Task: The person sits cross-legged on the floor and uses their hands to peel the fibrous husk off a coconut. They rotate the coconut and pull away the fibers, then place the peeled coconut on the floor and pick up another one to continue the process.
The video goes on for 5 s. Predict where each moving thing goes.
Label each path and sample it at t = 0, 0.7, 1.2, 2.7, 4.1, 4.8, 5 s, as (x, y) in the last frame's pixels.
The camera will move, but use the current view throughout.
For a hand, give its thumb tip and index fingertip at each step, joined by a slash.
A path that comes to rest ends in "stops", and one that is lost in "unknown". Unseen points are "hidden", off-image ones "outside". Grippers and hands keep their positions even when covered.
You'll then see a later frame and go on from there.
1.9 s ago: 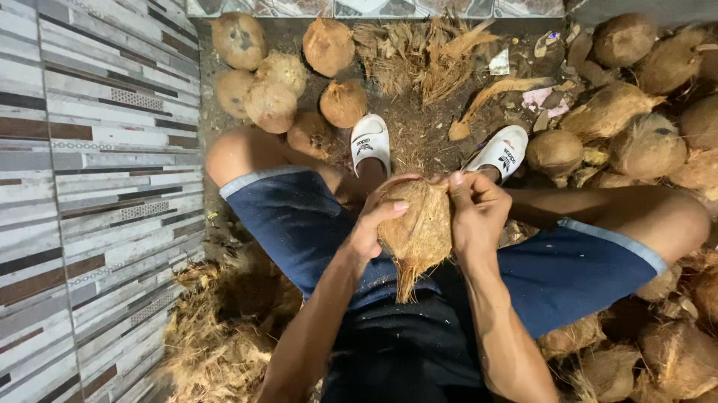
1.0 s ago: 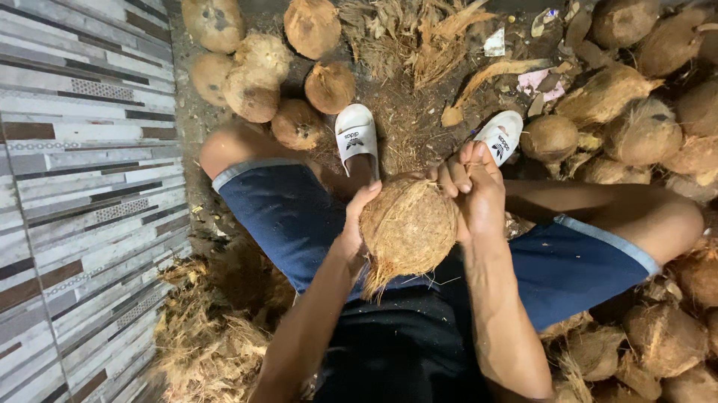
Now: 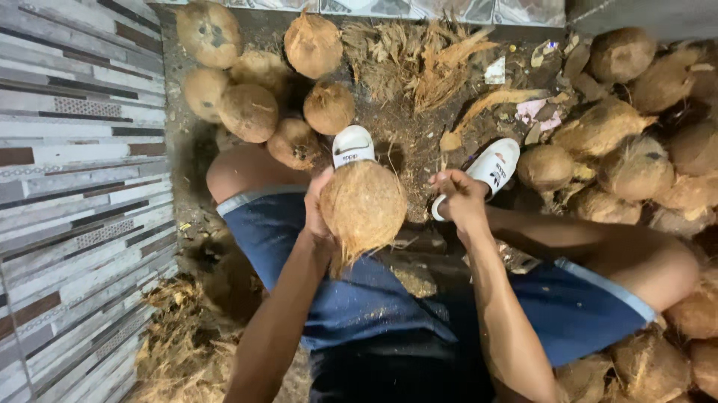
brown fibrous coconut: (363, 206) (381, 181) (383, 175) (436, 252) (411, 258) (413, 256) (417, 254)
thin strip of husk fiber: (442, 177) (445, 93) (445, 53) hidden hidden hidden hidden
left hand: (332, 169)/(360, 167) (350, 158)/(385, 151) (351, 150)/(383, 153) (385, 235)/(397, 208) (400, 220)/(410, 219) (395, 218)/(410, 221) (398, 216)/(417, 220)
right hand: (442, 177)/(436, 182) (442, 103)/(435, 101) (441, 57)/(443, 54) (440, 291)/(474, 220) (428, 310)/(420, 296) (441, 295)/(429, 277) (458, 278)/(439, 286)

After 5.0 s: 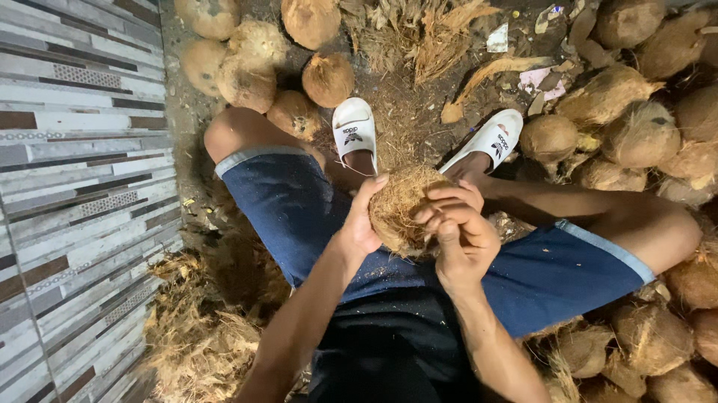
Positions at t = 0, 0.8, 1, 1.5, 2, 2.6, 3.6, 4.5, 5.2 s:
brown fibrous coconut: (411, 209) (411, 207) (416, 207) (410, 207) (391, 216) (357, 189) (368, 185) (369, 187) (385, 169)
left hand: (393, 176)/(414, 183) (390, 173)/(415, 179) (390, 171)/(418, 177) (385, 170)/(415, 175) (363, 179)/(392, 178) (329, 159)/(335, 160) (333, 161)/(372, 158) (328, 173)/(362, 172) (348, 144)/(376, 143)
right hand: (447, 220)/(429, 232) (442, 229)/(424, 230) (494, 208)/(483, 227) (484, 199)/(473, 217) (568, 165)/(562, 182) (605, 129)/(576, 140) (441, 90)/(448, 82) (410, 24)/outside (424, 101)/(413, 91)

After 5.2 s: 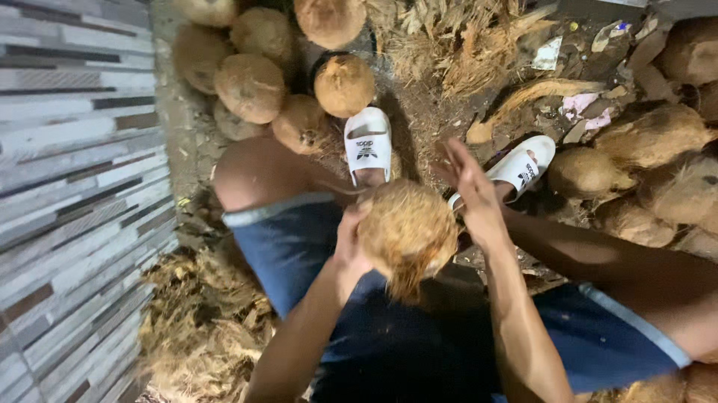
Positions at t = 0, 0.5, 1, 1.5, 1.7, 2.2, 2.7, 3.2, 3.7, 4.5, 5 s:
brown fibrous coconut: (407, 229) (445, 280) (462, 313) (435, 313) (439, 344) (435, 326) (441, 322) (449, 324) (456, 337) (447, 322) (438, 295)
left hand: (369, 198)/(399, 193) (411, 238)/(426, 223) (411, 333)/(428, 261) (411, 316)/(427, 282) (424, 312)/(438, 292) (424, 280)/(431, 266) (427, 272)/(435, 258) (439, 284)/(448, 263) (458, 296)/(462, 271) (432, 268)/(445, 256) (415, 272)/(428, 256)
right hand: (467, 175)/(451, 143) (420, 354)/(496, 259) (455, 367)/(502, 287) outside/(494, 380) outside outside/(476, 400) (494, 395)/(476, 391) (525, 383)/(503, 374) outside/(503, 398) outside/(467, 379) (563, 355)/(541, 361)

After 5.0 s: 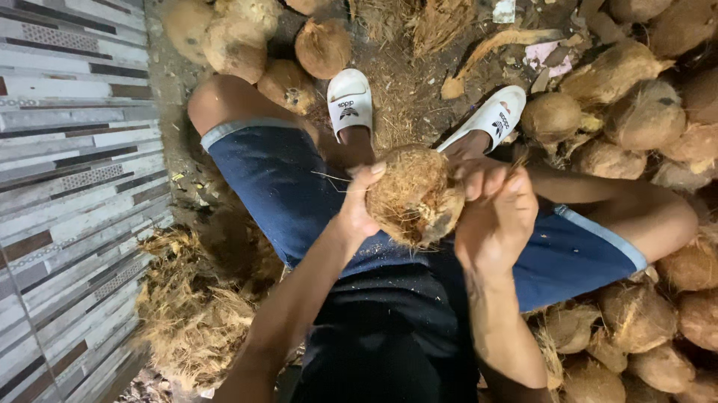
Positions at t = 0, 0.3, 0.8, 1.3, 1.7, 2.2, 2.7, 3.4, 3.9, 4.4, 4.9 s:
brown fibrous coconut: (414, 195) (385, 183) (359, 136) (368, 143) (367, 148) (368, 129) (367, 112) (380, 131) (377, 136) (427, 182) (416, 198)
left hand: (390, 171)/(403, 163) (347, 143)/(388, 148) (322, 101)/(354, 99) (338, 108)/(359, 113) (330, 127)/(359, 122) (332, 109)/(361, 112) (334, 93)/(358, 99) (346, 107)/(366, 108) (351, 110)/(370, 111) (356, 132)/(409, 131) (389, 183)/(422, 171)
right hand: (513, 185)/(499, 203) (583, 152)/(552, 149) (435, 104)/(435, 98) (427, 95)/(431, 97) (454, 32)/(460, 27) outside (408, 3)/outside (413, 58)/(424, 53) (391, 184)/(422, 104) (430, 232)/(468, 141) (465, 243)/(464, 168)

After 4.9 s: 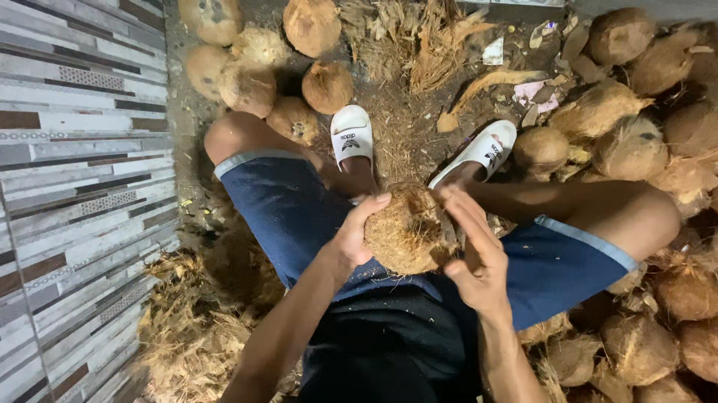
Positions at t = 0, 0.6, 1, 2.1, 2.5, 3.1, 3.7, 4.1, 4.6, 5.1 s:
brown fibrous coconut: (408, 229) (412, 234) (409, 225) (404, 213) (408, 214) (412, 218) (407, 213) (411, 200) (412, 216) (407, 226)
tuft of husk fiber: hidden hidden hidden hidden hidden hidden (441, 209) (464, 176) (463, 209) (443, 222)
left hand: (382, 216)/(414, 204) (404, 207)/(419, 200) (401, 200)/(414, 200) (390, 191)/(403, 187) (390, 195)/(399, 188) (391, 191)/(406, 191) (391, 189)/(406, 176) (409, 216)/(383, 170) (386, 188)/(405, 187) (397, 192)/(412, 195)
right hand: (450, 274)/(448, 205) (471, 236)/(458, 242) (448, 242)/(432, 243) (434, 228)/(445, 219) (442, 213)/(443, 220) (472, 199)/(466, 214) (439, 230)/(464, 219) (468, 186)/(476, 190) (462, 215)/(475, 212) (457, 223)/(429, 236)

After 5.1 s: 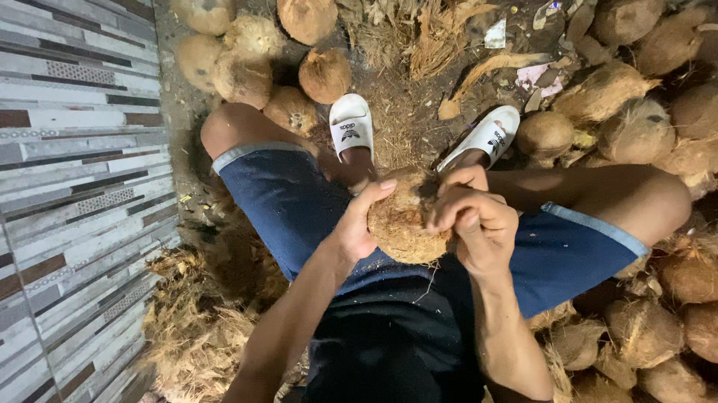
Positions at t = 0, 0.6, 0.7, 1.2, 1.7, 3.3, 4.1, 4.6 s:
brown fibrous coconut: (413, 216) (416, 211) (415, 215) (385, 196) (355, 136) (360, 118) (372, 114) (388, 142)
tuft of husk fiber: (454, 213) (486, 209) (491, 208) (517, 205) (461, 159) hidden hidden hidden
left hand: (403, 182)/(418, 185) (399, 183)/(413, 181) (389, 171)/(418, 175) (351, 159)/(381, 161) (320, 106)/(349, 103) (326, 99)/(353, 104) (341, 93)/(367, 101) (370, 110)/(388, 119)
right hand: (469, 214)/(439, 228) (531, 223)/(492, 241) (556, 225)/(516, 245) (560, 182)/(515, 196) (481, 139)/(456, 147) (448, 23)/(444, 18) (419, 26)/(423, 30) (437, 101)/(421, 82)

